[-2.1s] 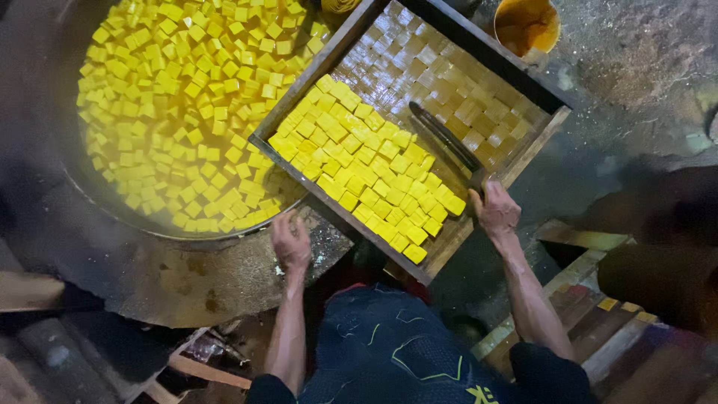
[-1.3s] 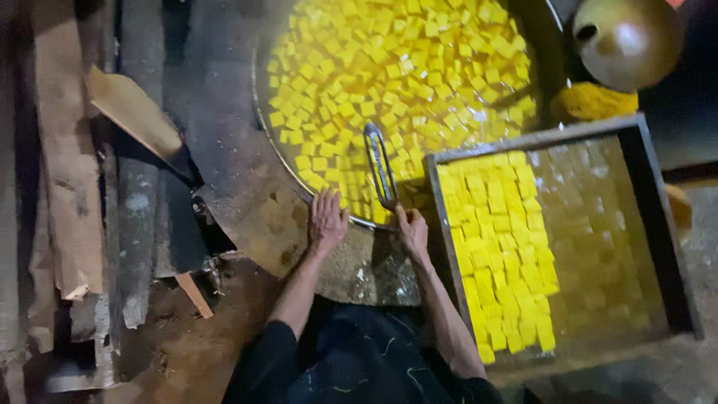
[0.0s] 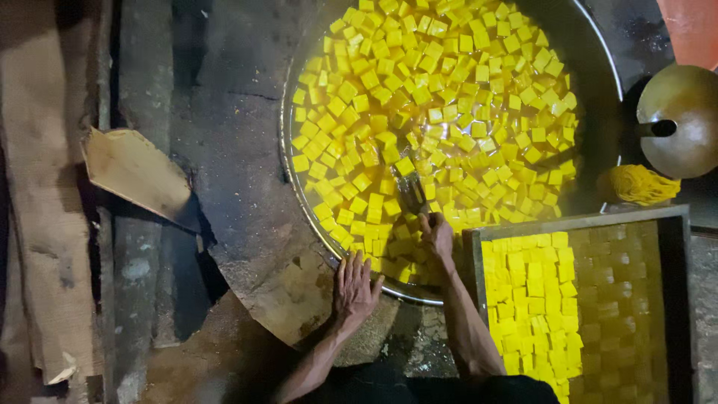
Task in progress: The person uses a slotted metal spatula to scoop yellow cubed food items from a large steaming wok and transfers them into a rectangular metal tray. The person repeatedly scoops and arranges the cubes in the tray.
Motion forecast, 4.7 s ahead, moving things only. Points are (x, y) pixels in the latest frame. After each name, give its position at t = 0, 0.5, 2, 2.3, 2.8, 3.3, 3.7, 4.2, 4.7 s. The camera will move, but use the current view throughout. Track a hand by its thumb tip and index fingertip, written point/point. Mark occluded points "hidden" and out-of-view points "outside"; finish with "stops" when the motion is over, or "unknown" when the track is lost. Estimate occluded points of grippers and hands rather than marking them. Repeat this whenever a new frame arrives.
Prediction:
slotted metal spatula: (412, 191) (395, 167) outside outside outside (560, 336) (410, 208) (392, 167) (394, 172)
scoop of yellow tofu cubes: (397, 159) (392, 136) (537, 332) (529, 326) (538, 330) hidden hidden hidden hidden
left hand: (381, 277)/(367, 258) (382, 276)/(368, 256) (530, 312)/(549, 308) (520, 308)/(531, 309) (543, 319)/(558, 316) (414, 258)/(415, 246) (364, 233)/(352, 215) stops
right hand: (420, 215)/(428, 219) (404, 195)/(408, 198) outside outside outside (543, 393)/(543, 388) (425, 245)/(426, 250) (403, 183)/(410, 186) (407, 197)/(414, 202)

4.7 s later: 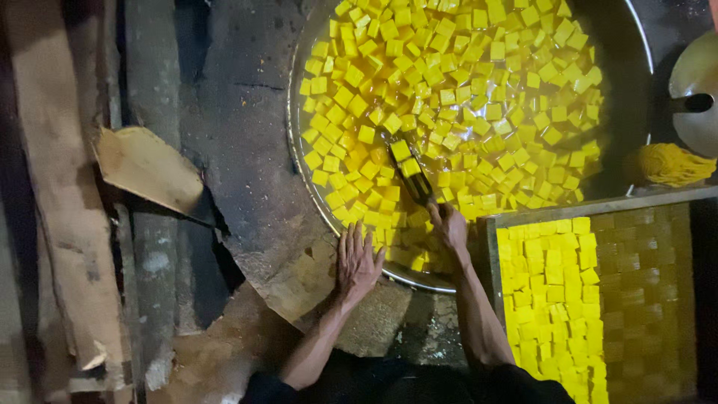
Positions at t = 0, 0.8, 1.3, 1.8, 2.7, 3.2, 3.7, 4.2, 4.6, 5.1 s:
slotted metal spatula: (414, 180) (409, 202) (430, 145) (601, 281) (591, 283) (568, 249) (472, 199) (477, 194) (471, 180) (456, 176)
scoop of yellow tofu cubes: (405, 158) (406, 173) (425, 108) (607, 246) (581, 255) hidden hidden hidden hidden hidden
left hand: (383, 249)/(367, 229) (383, 249)/(368, 230) (377, 251)/(366, 233) (414, 245)/(410, 228) (545, 255)/(554, 241) (464, 256)/(465, 239) (344, 249)/(334, 227) (338, 250)/(329, 235) (336, 252)/(326, 240) (334, 258)/(324, 245)
right hand: (428, 207)/(435, 211) (419, 227)/(421, 233) (434, 180)/(437, 183) (597, 323)/(601, 320) (576, 326)/(588, 331) (545, 291)/(537, 293) (444, 215)/(432, 217) (447, 197)/(434, 200) (436, 186)/(446, 199) (435, 176)/(440, 189)

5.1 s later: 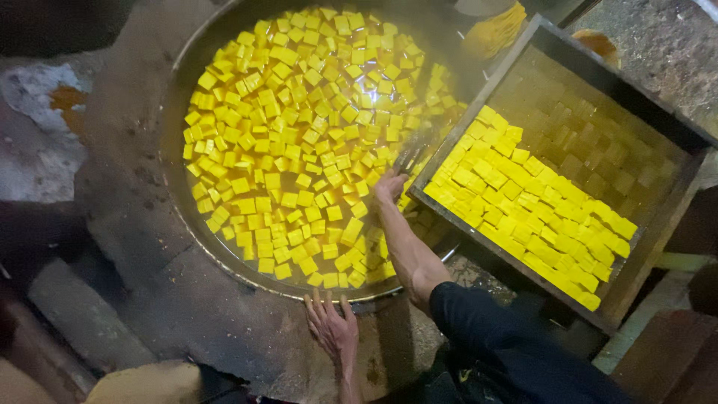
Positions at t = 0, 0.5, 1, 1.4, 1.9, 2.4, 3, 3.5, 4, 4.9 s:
slotted metal spatula: (409, 154) (405, 146) (393, 147) (410, 149) (403, 173) (426, 189) (439, 172) (423, 158) (410, 155) (408, 168)
broken tofu scrap: hidden hidden hidden hidden (413, 143) (445, 165) (442, 141) (440, 121) (407, 126) (407, 141)
left hand: (343, 298)/(327, 291) (346, 301)/(331, 296) (346, 299)/(330, 295) (352, 301)/(331, 295) (355, 309)/(331, 300) (356, 311)/(333, 299) (355, 303)/(334, 292) (356, 299)/(336, 288) (356, 295)/(335, 284) (357, 291)/(333, 280)
right hand: (391, 166)/(404, 173) (390, 160)/(389, 166) (383, 157)/(382, 167) (388, 170)/(397, 174) (391, 202)/(387, 209) (414, 206)/(408, 213) (422, 183)/(424, 188) (402, 184)/(408, 187) (399, 186)/(414, 180) (407, 184)/(405, 196)

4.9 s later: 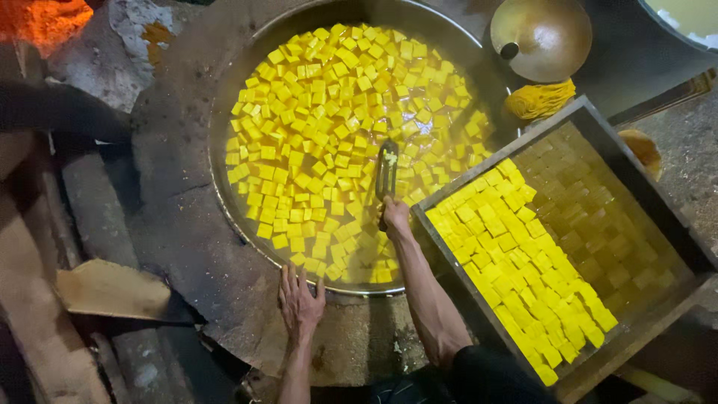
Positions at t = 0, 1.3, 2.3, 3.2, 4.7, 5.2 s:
slotted metal spatula: (387, 182) (517, 192) outside hidden (343, 242) (311, 209)
broken tofu scrap: (389, 157) (540, 149) outside hidden hidden hidden
left hand: (318, 281)/(300, 268) (304, 278)/(289, 269) (456, 301)/(454, 285) (436, 330)/(429, 316) (299, 322)/(280, 308) (297, 318)/(279, 304)
right hand: (385, 196)/(382, 206) (500, 245)/(494, 246) outside outside (352, 264)/(364, 263) (322, 228)/(336, 228)

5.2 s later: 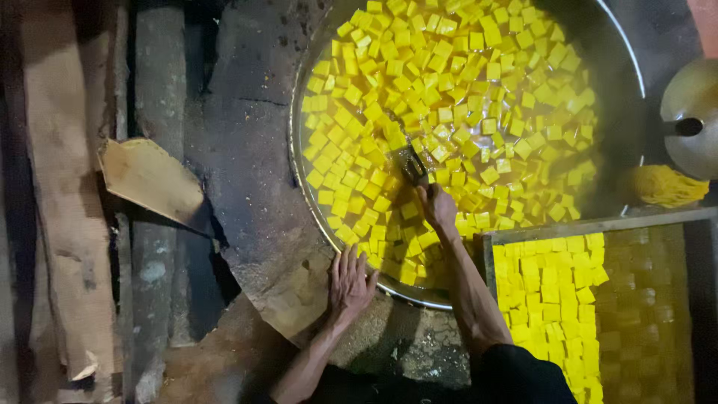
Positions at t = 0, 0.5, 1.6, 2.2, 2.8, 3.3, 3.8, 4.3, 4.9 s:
slotted metal spatula: (413, 165) (402, 157) (617, 341) (606, 338) (520, 257) (423, 226) (403, 183) (401, 202) (412, 220)
scoop of yellow tofu cubes: (394, 135) (384, 132) (616, 299) (593, 317) hidden hidden hidden hidden hidden
scoop of yellow tofu cubes: hidden hidden hidden hidden hidden hidden hidden (393, 167) (408, 198)
left hand: (376, 271)/(361, 250) (378, 273)/(364, 253) (515, 327)/(520, 302) (523, 342)/(524, 310) (438, 272)/(428, 249) (399, 278)/(384, 255) (401, 275)/(385, 255) (399, 273)/(384, 253) (395, 270)/(382, 255)
right hand: (418, 189)/(429, 195) (411, 180)/(420, 185) (626, 384)/(625, 383) (598, 384)/(607, 385) (516, 334)/(510, 327) (431, 251)/(441, 255) (411, 202)/(420, 211) (415, 240)/(418, 244) (431, 256)/(436, 253)

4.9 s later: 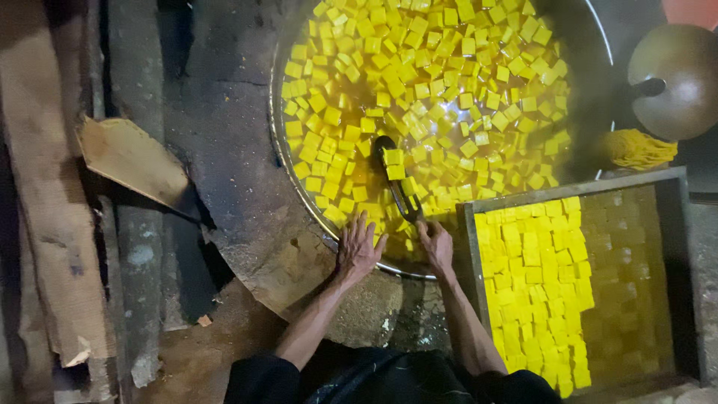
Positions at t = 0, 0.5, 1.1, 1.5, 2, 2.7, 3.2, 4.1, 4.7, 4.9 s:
slotted metal spatula: (402, 191) (380, 145) (561, 326) (589, 392) outside outside outside (417, 190) (404, 166) (399, 155)
scoop of yellow tofu cubes: (397, 168) (375, 106) (569, 286) (598, 359) (566, 355) (537, 339) (546, 347) hidden hidden hidden
left hand: (386, 238)/(373, 224) (380, 239)/(368, 223) (378, 237)/(373, 228) (439, 265)/(438, 255) (554, 354)/(580, 351) (549, 340)/(543, 336) (488, 346)/(507, 335) (407, 268)/(393, 243) (404, 267)/(389, 242) (404, 272)/(390, 250)
right hand: (420, 225)/(426, 223) (386, 174)/(390, 174) (563, 363)/(566, 359) outside outside outside outside (429, 233)/(425, 242) (408, 191)/(413, 194) (405, 185)/(408, 190)

